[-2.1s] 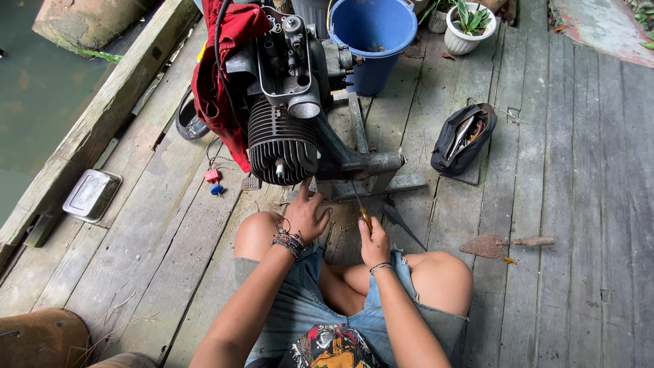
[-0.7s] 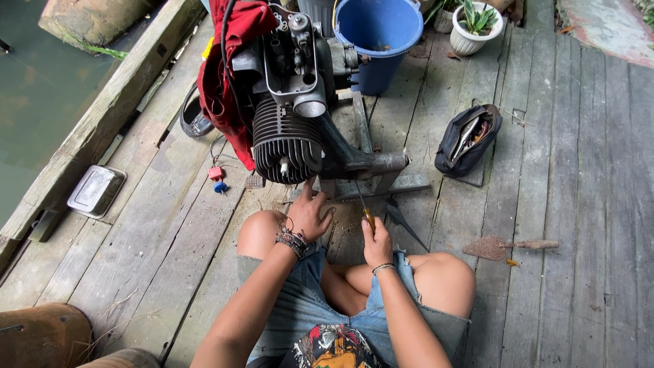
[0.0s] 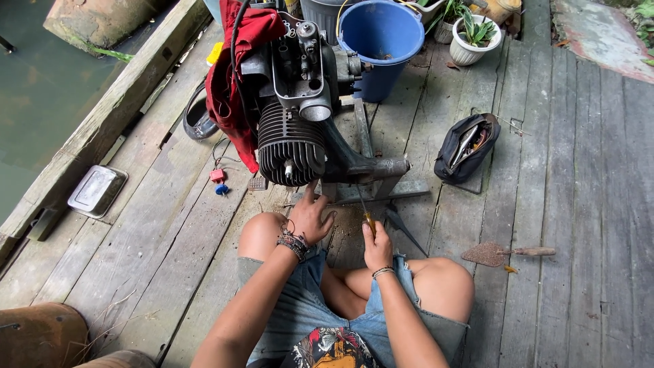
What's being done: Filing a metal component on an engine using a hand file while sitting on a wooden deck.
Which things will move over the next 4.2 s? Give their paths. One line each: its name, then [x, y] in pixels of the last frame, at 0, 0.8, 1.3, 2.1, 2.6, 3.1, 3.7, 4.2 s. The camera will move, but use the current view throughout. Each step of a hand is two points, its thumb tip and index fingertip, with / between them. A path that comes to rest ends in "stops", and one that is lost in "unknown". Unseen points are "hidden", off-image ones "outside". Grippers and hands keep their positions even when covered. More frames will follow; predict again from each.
metal hand file with yellow-brown handle: [366, 211] [366, 210] [369, 213] [376, 204] [385, 216] stops
right hand: [366, 225]/[365, 226] [367, 225]/[365, 227] [366, 224]/[371, 220] [382, 212]/[379, 205] [393, 227]/[390, 221] [394, 234]/[390, 229] [400, 243]/[397, 238] [401, 242]/[397, 235]

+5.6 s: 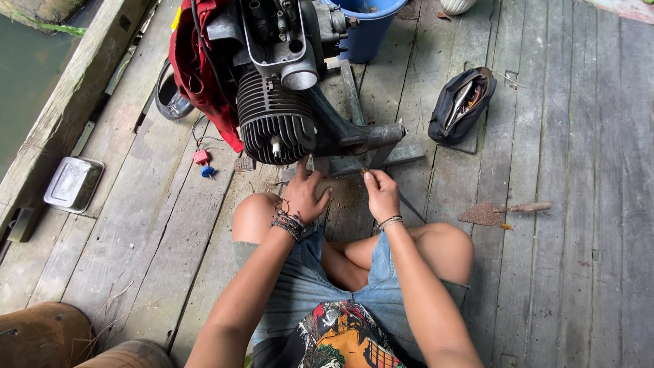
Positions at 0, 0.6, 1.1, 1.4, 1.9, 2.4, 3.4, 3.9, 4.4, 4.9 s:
metal hand file with yellow-brown handle: [366, 170] [363, 173] [365, 173] [370, 177] [383, 188] [382, 193] [378, 192] stops
right hand: [368, 176]/[364, 173] [366, 179]/[364, 184] [367, 177]/[365, 189] [373, 183]/[378, 197] [390, 203]/[391, 213] [391, 210]/[389, 218] [385, 210]/[381, 217] [385, 198]/[382, 207] [390, 203]/[386, 210] [383, 196]/[381, 204]

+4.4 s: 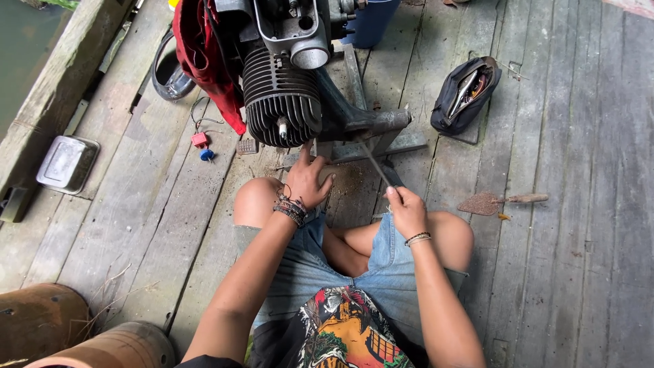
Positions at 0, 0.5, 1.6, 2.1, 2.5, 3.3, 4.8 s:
metal hand file with yellow-brown handle: [383, 176] [379, 174] [364, 148] [370, 155] [393, 168] [382, 177] [367, 158]
right hand: [391, 191]/[386, 197] [384, 183]/[381, 191] [362, 153]/[369, 156] [369, 161]/[379, 168] [403, 182]/[415, 191] [389, 191]/[394, 204] [371, 165]/[370, 179]

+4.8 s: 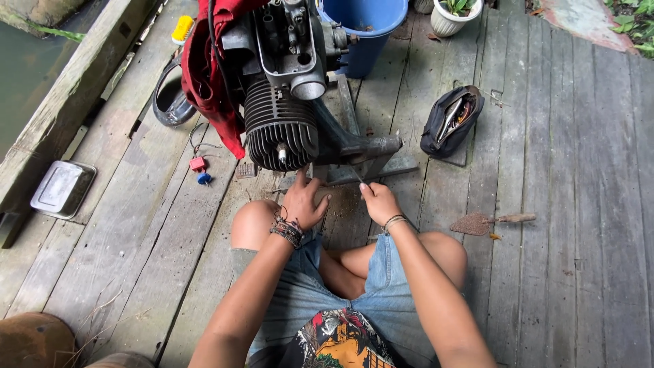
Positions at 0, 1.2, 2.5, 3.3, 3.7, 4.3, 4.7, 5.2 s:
metal hand file with yellow-brown handle: [361, 180] [368, 200] [368, 196] [371, 198] [373, 188] [371, 196] [370, 203] [365, 194]
right hand: [364, 186]/[364, 200] [374, 208]/[370, 222] [375, 213]/[370, 223] [381, 208]/[375, 218] [379, 197]/[376, 208] [382, 210]/[379, 221] [374, 212]/[368, 221] [373, 201]/[367, 211]

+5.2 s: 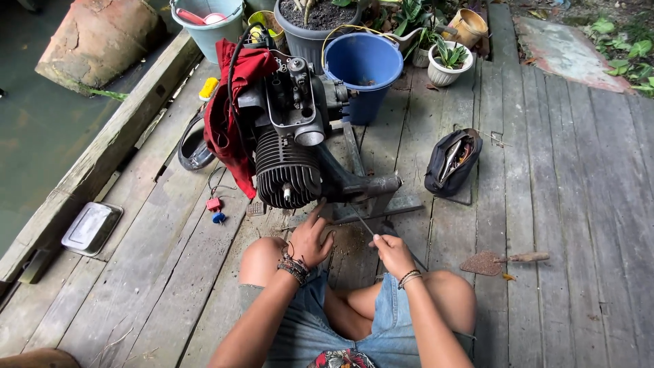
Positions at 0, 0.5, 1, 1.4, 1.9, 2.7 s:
metal hand file with yellow-brown handle: [370, 230] [372, 232] [367, 214] [366, 217] [379, 230] [378, 231]
right hand: [377, 237]/[372, 247] [380, 237]/[375, 247] [372, 219]/[370, 223] [370, 223]/[368, 227] [390, 245]/[386, 245] [387, 248]/[383, 249]

